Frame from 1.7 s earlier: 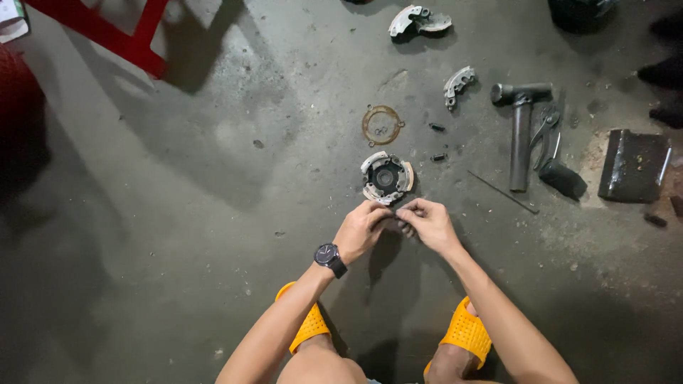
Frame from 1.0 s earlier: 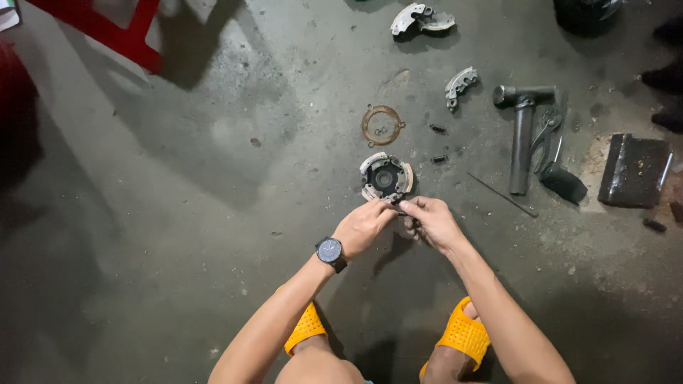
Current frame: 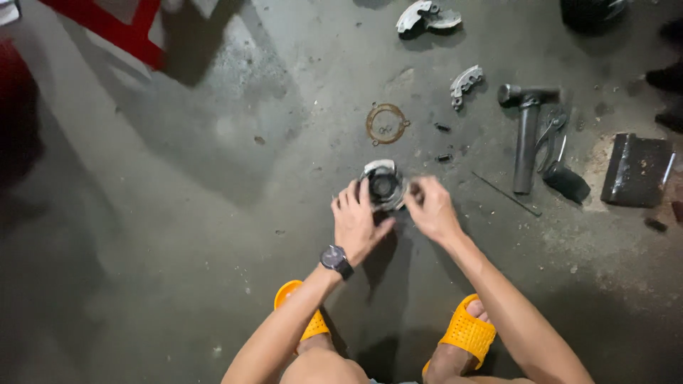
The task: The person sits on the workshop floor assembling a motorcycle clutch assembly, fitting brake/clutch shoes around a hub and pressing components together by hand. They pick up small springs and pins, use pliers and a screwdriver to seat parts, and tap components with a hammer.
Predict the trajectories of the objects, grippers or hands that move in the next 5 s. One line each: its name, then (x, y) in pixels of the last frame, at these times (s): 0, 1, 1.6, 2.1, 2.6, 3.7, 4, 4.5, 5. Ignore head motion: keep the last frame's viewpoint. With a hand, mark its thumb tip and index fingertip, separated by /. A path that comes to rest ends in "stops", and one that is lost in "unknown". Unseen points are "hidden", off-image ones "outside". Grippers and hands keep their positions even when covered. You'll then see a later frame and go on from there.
round clutch assembly with shoes: (383, 186) (390, 180) (386, 180) (387, 185) (402, 177) (401, 177) (403, 177) (411, 201) (402, 208)
small black spring: (444, 158) (404, 211) hidden hidden hidden hidden hidden hidden hidden
thin metal hook rod: (506, 193) (506, 193) (506, 193) (506, 193) (506, 193) (506, 193) (489, 191) (442, 221) (397, 217)
left hand: (388, 216)/(366, 180) (399, 222)/(401, 213) (386, 201)/(387, 193) (394, 221)/(370, 176) (389, 204)/(392, 164) (390, 198)/(399, 187) (392, 200)/(397, 174) (407, 231)/(402, 177) (381, 221)/(372, 193)
right hand: (410, 192)/(413, 178) (413, 206)/(407, 209) (426, 193)/(422, 191) (415, 185)/(415, 168) (435, 144)/(440, 133) (493, 197)/(498, 184) (484, 203)/(496, 193) (446, 210)/(447, 201) (422, 209)/(427, 206)

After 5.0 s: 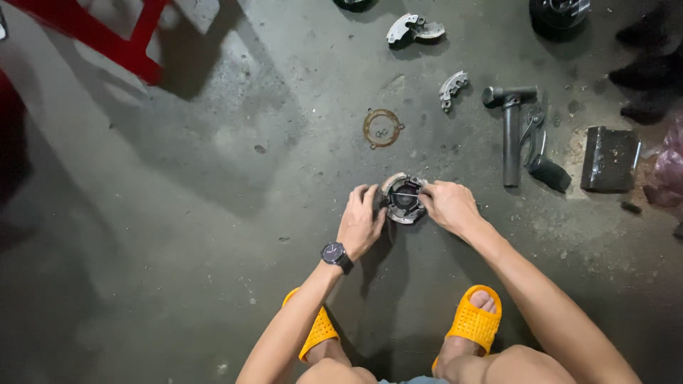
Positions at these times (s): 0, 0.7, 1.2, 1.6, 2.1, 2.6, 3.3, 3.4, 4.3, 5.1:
round clutch assembly with shoes: (403, 198) (408, 195) (411, 196) (411, 207) (422, 197) (418, 193) (419, 195) (420, 194) (423, 204) (412, 204)
thin metal hook rod: (410, 195) (401, 192) (395, 178) (423, 186) (457, 196) (436, 190) (412, 199) (411, 195) (450, 200) (430, 200)
left hand: (384, 211)/(375, 185) (394, 197)/(388, 176) (395, 197)/(391, 180) (395, 189)/(395, 180) (417, 217)/(438, 182) (410, 212)/(393, 184) (404, 198)/(395, 179) (404, 198)/(395, 180) (410, 195)/(405, 181) (405, 219)/(388, 193)
right hand: (422, 198)/(426, 196) (413, 212)/(409, 214) (414, 206)/(414, 206) (407, 187)/(409, 183) (463, 207)/(467, 207) (434, 196)/(440, 195) (419, 213)/(415, 213) (421, 210)/(418, 210) (455, 209)/(463, 205) (437, 203)/(442, 202)

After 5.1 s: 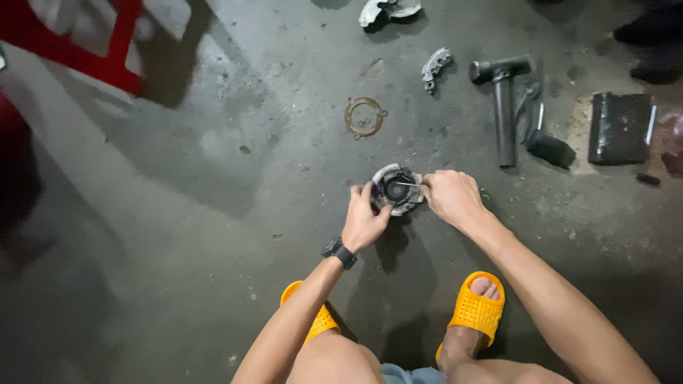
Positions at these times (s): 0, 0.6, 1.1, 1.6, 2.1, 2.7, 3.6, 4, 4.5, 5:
round clutch assembly with shoes: (397, 190) (406, 191) (407, 186) (406, 195) (406, 188) (405, 188) (362, 196) (368, 235) (371, 239) (377, 233)
thin metal hook rod: (412, 185) (403, 196) (402, 193) (430, 182) (457, 171) (493, 190) stops
screwdriver with wide black handle: (550, 147) (550, 147) (550, 147) (550, 147) (550, 147) (550, 155) (488, 204) (458, 261) (432, 263) (435, 246)
left hand: (390, 206)/(372, 180) (393, 195)/(383, 171) (391, 189)/(383, 174) (385, 177)/(383, 167) (394, 187)/(385, 170) (397, 213)/(414, 163) (388, 235)/(349, 147) (391, 276)/(358, 185) (385, 274)/(367, 194) (385, 271)/(379, 194)
right hand: (421, 188)/(427, 186) (413, 202)/(414, 200) (408, 196)/(406, 197) (392, 175)/(395, 173) (465, 186)/(469, 184) (549, 173)/(570, 150) (470, 213)/(457, 188) (433, 264)/(420, 248) (413, 272)/(409, 252) (415, 254)/(416, 246)

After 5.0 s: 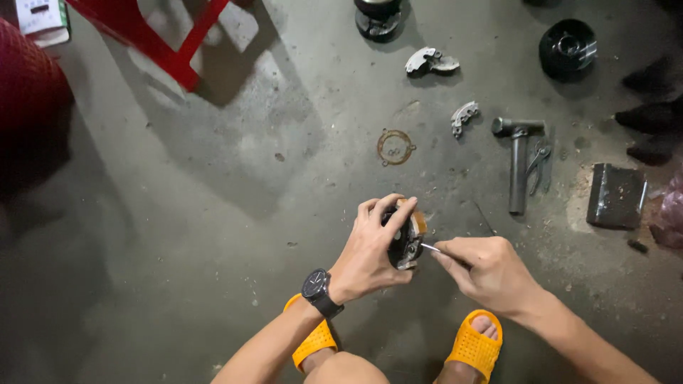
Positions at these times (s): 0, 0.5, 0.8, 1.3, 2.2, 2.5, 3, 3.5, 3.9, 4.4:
round clutch assembly with shoes: (407, 235) (403, 226) (404, 224) (404, 205) (415, 190) (416, 191) (407, 190) (410, 190) (412, 194) (406, 205)
screwdriver with wide black handle: (450, 256) (438, 248) (442, 247) (532, 201) (559, 211) (566, 214) stops
metal pliers: (537, 163) (537, 163) (537, 163) (537, 163) (547, 148) (515, 182) (462, 209) (438, 190) (441, 195) (450, 190)
left hand: (408, 271)/(414, 199) (409, 261)/(407, 188) (412, 258)/(408, 188) (402, 236)/(411, 181) (407, 213)/(411, 178) (408, 218)/(412, 174) (408, 219)/(393, 177) (416, 217)/(400, 169) (415, 216)/(402, 172) (400, 214)/(410, 173)
right hand: (437, 257)/(438, 249) (430, 247)/(435, 243) (431, 244)/(433, 239) (520, 199)/(524, 193) (534, 160)/(540, 168) (516, 191)/(515, 186) (452, 211)/(458, 204) (447, 185)/(440, 180) (440, 185)/(435, 184) (453, 187)/(446, 180)

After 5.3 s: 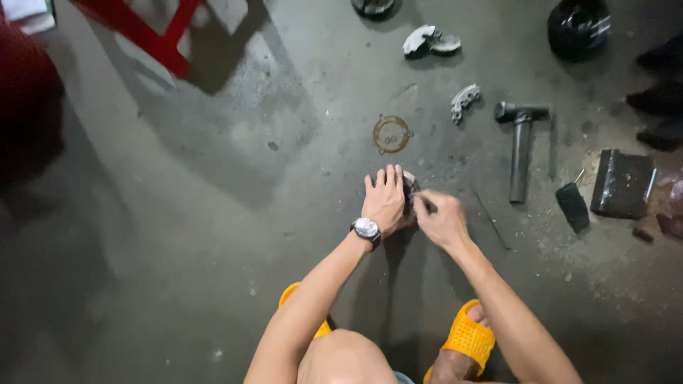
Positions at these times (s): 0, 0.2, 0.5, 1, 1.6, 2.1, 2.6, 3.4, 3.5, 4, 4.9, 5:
thin metal ring plate with three eyelets: (392, 134) (392, 134) (392, 134) (392, 134) (392, 134) (388, 138) (404, 146) (399, 191) stops
metal pliers: (425, 203) (434, 201) (436, 191) (427, 191) (470, 156) (497, 187) stops
left hand: (409, 210)/(397, 169) (394, 210)/(407, 176) (404, 216)/(385, 164) (410, 212)/(386, 164) (391, 213)/(379, 170) (367, 221)/(356, 189) (348, 223)/(338, 196) (386, 192)/(374, 188) stops
right hand: (424, 194)/(421, 189) (428, 197)/(426, 190) (432, 187)/(430, 178) (427, 179)/(423, 176) (462, 158)/(476, 147) (395, 127)/(400, 118) (419, 146)/(422, 131) (419, 200)/(414, 200) (418, 200)/(413, 203) (417, 204)/(414, 207) (416, 202)/(425, 198) (415, 203)/(425, 198)

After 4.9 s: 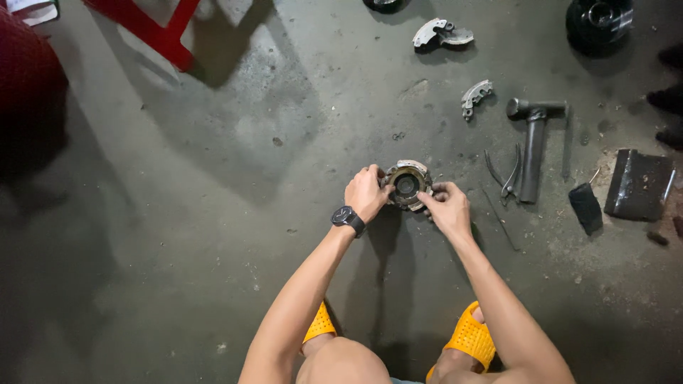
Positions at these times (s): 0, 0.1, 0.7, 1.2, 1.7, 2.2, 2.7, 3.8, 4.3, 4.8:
metal pliers: (507, 180) (507, 180) (507, 180) (507, 180) (507, 180) (525, 175) (574, 213) (485, 170) (465, 181) (452, 173)
bunch of small metal circlips: (398, 135) (398, 135) (398, 135) (398, 135) (412, 114) (412, 120) (379, 161) hidden hidden hidden
left hand: (392, 187)/(380, 175) (392, 186)/(380, 175) (394, 186)/(382, 178) (392, 160)/(387, 158) (389, 132)/(392, 126) (399, 124)/(398, 120) (384, 152)/(385, 147) (425, 162)/(426, 159) (414, 153)/(414, 150) (420, 167)/(423, 162)
right hand: (424, 193)/(433, 189) (422, 194)/(433, 189) (426, 192)/(436, 179) (448, 195)/(454, 185) (511, 195)/(514, 189) (516, 192)/(533, 177) (582, 192)/(582, 194) (482, 185)/(489, 193) (464, 190)/(459, 199) (454, 182)/(452, 199)

